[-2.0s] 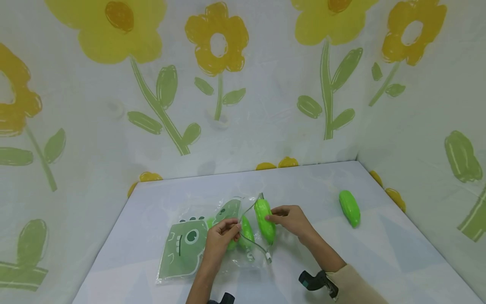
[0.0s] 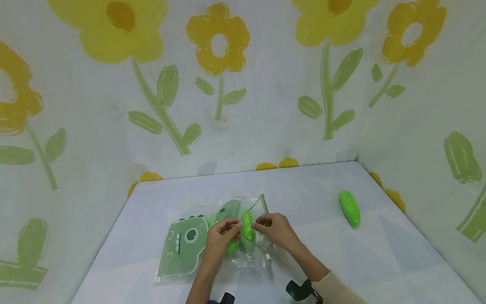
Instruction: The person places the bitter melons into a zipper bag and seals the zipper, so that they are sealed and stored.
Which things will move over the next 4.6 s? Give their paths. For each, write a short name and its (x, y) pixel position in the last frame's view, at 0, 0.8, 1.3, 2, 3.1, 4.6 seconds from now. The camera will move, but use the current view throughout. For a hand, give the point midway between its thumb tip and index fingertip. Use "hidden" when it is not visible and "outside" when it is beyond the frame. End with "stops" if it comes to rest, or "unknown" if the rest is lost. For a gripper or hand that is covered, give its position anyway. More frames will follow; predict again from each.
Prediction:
green bitter melon: (349, 208) (349, 208) (349, 208) (351, 210) (351, 209) (337, 212)
right hand: (252, 226) (301, 207) (323, 203) (344, 204) (352, 205) (338, 209)

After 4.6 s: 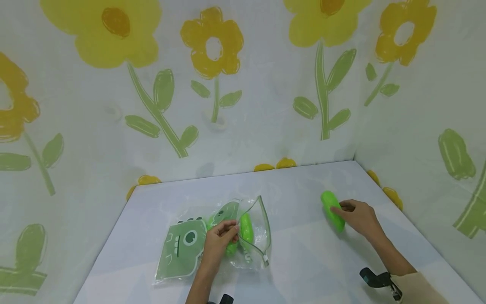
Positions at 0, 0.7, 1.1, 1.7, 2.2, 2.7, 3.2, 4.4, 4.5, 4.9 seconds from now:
green bitter melon: (333, 211) (324, 212) (318, 214) (313, 215) (310, 216) (306, 217) (303, 218) (296, 219) (295, 219) (292, 219)
right hand: (335, 208) (326, 209) (320, 211) (315, 212) (312, 213) (309, 214) (305, 214) (299, 215) (298, 215) (295, 216)

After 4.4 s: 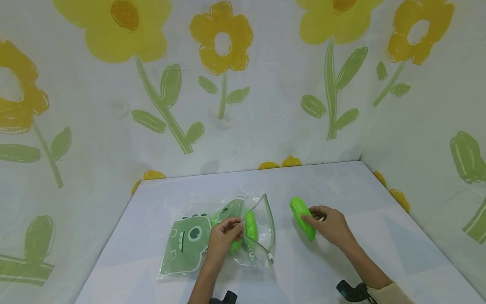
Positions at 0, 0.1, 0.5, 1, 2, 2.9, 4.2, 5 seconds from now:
green bitter melon: (303, 219) (302, 219) (299, 219) (297, 220) (287, 220) (276, 221) (257, 225) (254, 227)
right hand: (304, 215) (304, 215) (300, 216) (298, 216) (289, 216) (276, 218) (259, 225) (264, 217)

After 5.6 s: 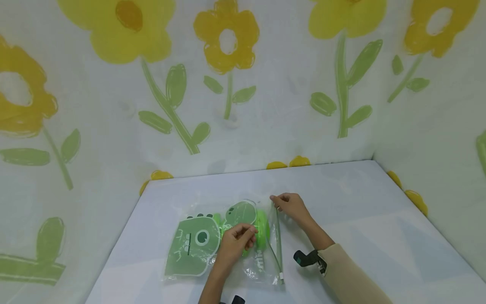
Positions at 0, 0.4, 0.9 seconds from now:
left hand: (255, 232) (261, 241) (260, 297)

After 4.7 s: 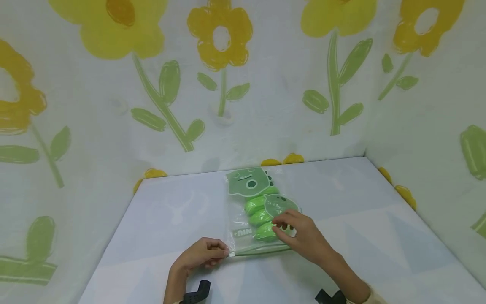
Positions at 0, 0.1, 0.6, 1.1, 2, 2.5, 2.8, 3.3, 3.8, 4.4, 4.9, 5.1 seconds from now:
right hand: (272, 230) (260, 234) (232, 250) (230, 257) (231, 258) (234, 258) (239, 258) (241, 256) (243, 255) (250, 253) (261, 252) (265, 251)

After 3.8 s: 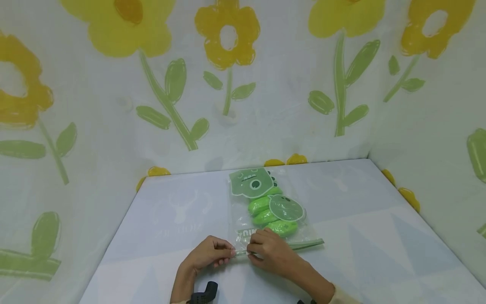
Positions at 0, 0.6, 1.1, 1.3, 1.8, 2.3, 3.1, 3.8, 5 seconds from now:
right hand: (247, 255) (254, 254) (265, 253) (269, 252) (278, 250) (283, 250) (295, 249) (302, 248) (317, 245)

